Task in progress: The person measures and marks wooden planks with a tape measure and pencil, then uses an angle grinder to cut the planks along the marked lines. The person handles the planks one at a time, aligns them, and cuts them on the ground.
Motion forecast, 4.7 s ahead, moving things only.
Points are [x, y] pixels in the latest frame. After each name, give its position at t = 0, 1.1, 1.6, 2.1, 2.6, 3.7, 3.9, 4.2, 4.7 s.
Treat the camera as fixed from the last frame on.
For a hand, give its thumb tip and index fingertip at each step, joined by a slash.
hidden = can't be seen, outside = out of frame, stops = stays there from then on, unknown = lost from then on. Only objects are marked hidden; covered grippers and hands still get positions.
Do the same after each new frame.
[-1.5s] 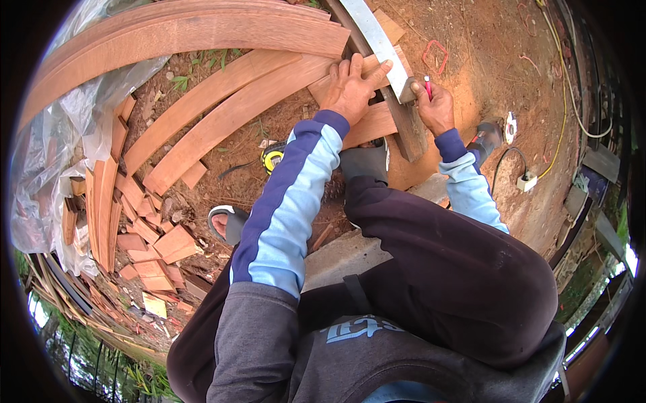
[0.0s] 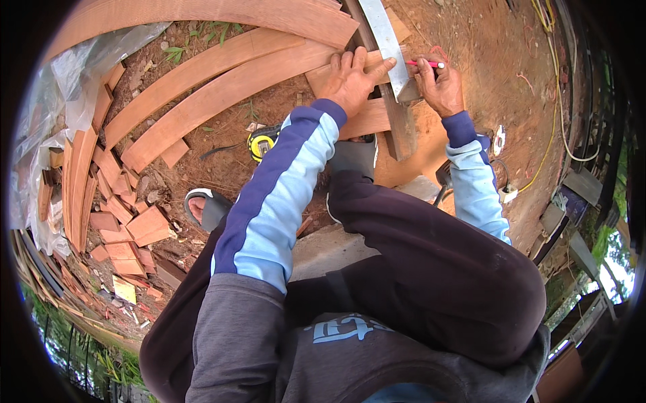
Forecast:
metal try square: [387, 45] [389, 46] [388, 40] [444, 60] [420, 62] stops
pink pencil: [425, 63] [422, 48] [432, 84] [468, 115] [445, 120] [384, 106] [390, 105] [386, 102] [363, 101]
short reddish wooden plank: [353, 73] [350, 76] [347, 78] [358, 87] [342, 118] [310, 125] [315, 123] [312, 125] [310, 125]
left hand: [362, 81]/[394, 62] [358, 80]/[395, 61] [355, 79]/[393, 60] [346, 108]/[353, 68] [341, 126]/[339, 93] [227, 93]/[221, 87] [119, 161]/[115, 151] [163, 238]/[150, 207] [161, 227]/[155, 206]
right hand: [419, 60]/[415, 58] [415, 46]/[413, 49] [423, 83]/[420, 82] [459, 106]/[448, 103] [433, 113]/[424, 115] [380, 108]/[373, 89] [384, 107]/[378, 88] [381, 111]/[373, 82] [368, 121]/[362, 85]

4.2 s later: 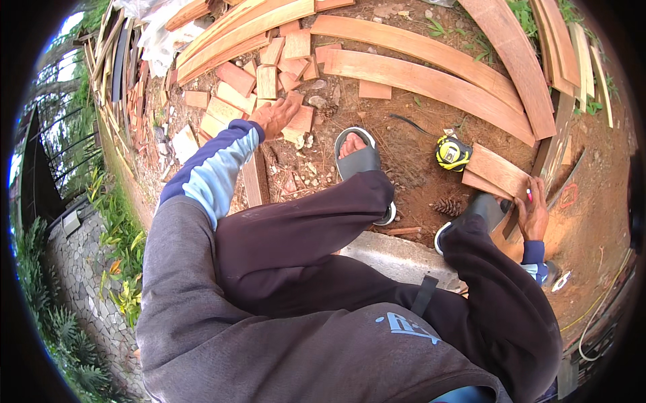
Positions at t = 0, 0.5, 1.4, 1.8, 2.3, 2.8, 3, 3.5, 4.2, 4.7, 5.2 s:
pink pencil: [529, 195] [518, 183] [526, 187] [532, 175] [498, 161] [543, 190] [547, 192] [559, 200] [535, 201] [521, 192] [574, 204]
yellow tape measure: [452, 152] [452, 152] [452, 152] [452, 152] [452, 152] [452, 152] [452, 152] [452, 152] [462, 136] [500, 188] [485, 159]
short reddish wooden plank: [499, 171] [500, 170] [537, 189] stops
short reddish wooden plank: [295, 117] [296, 119] [383, 82] [529, 156] [498, 157] [543, 174] [548, 169] [543, 165] [550, 167] stops
left hand: [280, 136]/[295, 103] [288, 126]/[300, 107] [374, 124]/[383, 127] [475, 205]/[478, 196] [469, 206]/[474, 199] [511, 196]/[529, 154] [520, 178]/[537, 147] [467, 148]/[470, 118] [452, 149]/[462, 125] [508, 201]/[509, 180] [499, 155]/[493, 152]
right hand: [521, 199]/[533, 176] [510, 198]/[526, 173] [519, 180]/[515, 177] [525, 167]/[514, 159] [484, 167]/[488, 172] [533, 179]/[531, 179] [543, 182]/[533, 181] [558, 191]/[555, 187] [535, 192]/[535, 186] [511, 184]/[507, 186] [564, 194]/[559, 197]

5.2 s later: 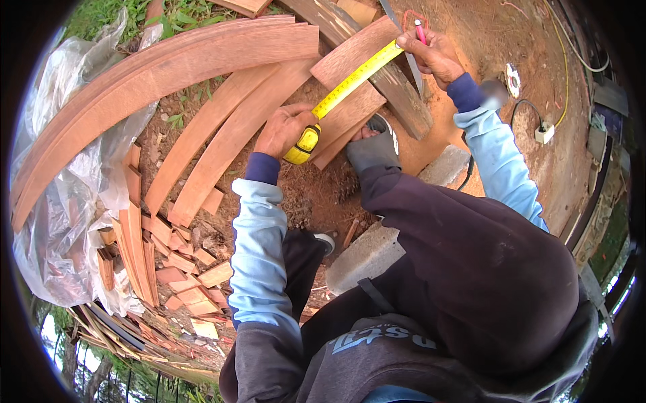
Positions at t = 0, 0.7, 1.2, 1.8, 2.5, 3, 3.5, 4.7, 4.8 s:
yellow tape measure: [302, 144] [302, 135] [311, 125] [308, 119] [303, 110] [299, 107] [303, 107] [312, 102] [312, 103]
left hand: [312, 116]/[314, 113] [317, 103]/[318, 108] [325, 94]/[326, 98] [325, 92]/[326, 97] [318, 88]/[314, 89] [315, 87]/[311, 89] [317, 90]/[315, 95] stops
right hand: [399, 42]/[402, 49] [401, 33]/[406, 27] [402, 32]/[407, 32] [401, 31]/[408, 33] [406, 33]/[411, 31] [402, 34]/[396, 29] [401, 36]/[399, 37] [397, 39]/[394, 37] [397, 39]/[393, 36]

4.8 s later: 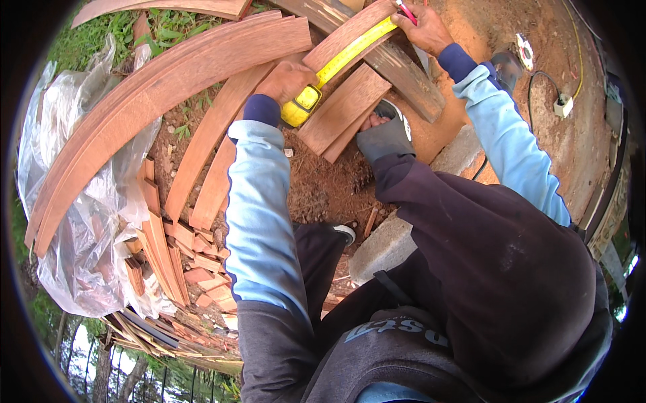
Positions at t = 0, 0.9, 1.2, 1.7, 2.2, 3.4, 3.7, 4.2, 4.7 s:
pink pencil: [407, 11] [427, 15] [424, 16] [423, 16] [424, 17] [413, 69] [416, 59] [422, 52] [424, 48]
yellow tape measure: [300, 106] [302, 107] [301, 107] [301, 106] [300, 106] [268, 168] [286, 161] [267, 164] [255, 182]
short reddish wooden plank: [349, 34] [349, 34] [349, 34] [349, 34] [349, 34] [341, 114] [328, 125] stops
left hand: [317, 80]/[318, 85] [315, 82]/[317, 86] [314, 83]/[316, 86] [315, 83]/[316, 86] [314, 82]/[316, 86] [278, 136]/[283, 137] [293, 129]/[296, 127] [276, 137]/[269, 134] [245, 259]/[254, 269]
right hand: [394, 17]/[389, 15] [421, 7]/[417, 24] [416, 9]/[412, 25] [414, 9]/[412, 23] [416, 10]/[412, 21] [395, 77]/[392, 72] [397, 61]/[395, 61] [400, 57]/[398, 55] [403, 52]/[400, 51]

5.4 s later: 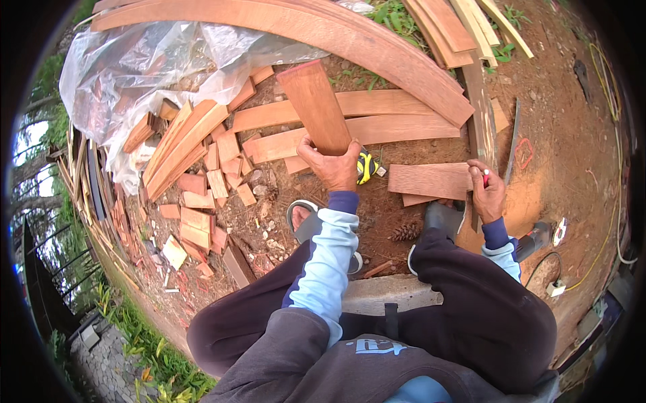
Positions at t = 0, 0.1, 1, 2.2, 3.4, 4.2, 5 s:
pink pencil: [486, 178] [475, 173] [469, 148] [458, 175] [458, 166] [464, 163] [506, 147]
yellow tape measure: [365, 166] [365, 166] [365, 166] [419, 183] [409, 176] [411, 177] [398, 162]
short wooden plank with red end: [315, 108] [367, 115] [463, 145] stops
left hand: [348, 141]/[309, 138] [391, 144]/[351, 132] [406, 162]/[402, 156] [432, 194]/[430, 176] [427, 163]/[425, 160] [430, 165]/[428, 164] [415, 154]/[413, 152]
right hand: [472, 168]/[469, 162] [462, 162]/[461, 152] [475, 161]/[472, 129] [442, 180]/[443, 180] [448, 162]/[452, 151] [461, 160]/[462, 146] [497, 146]/[501, 140]

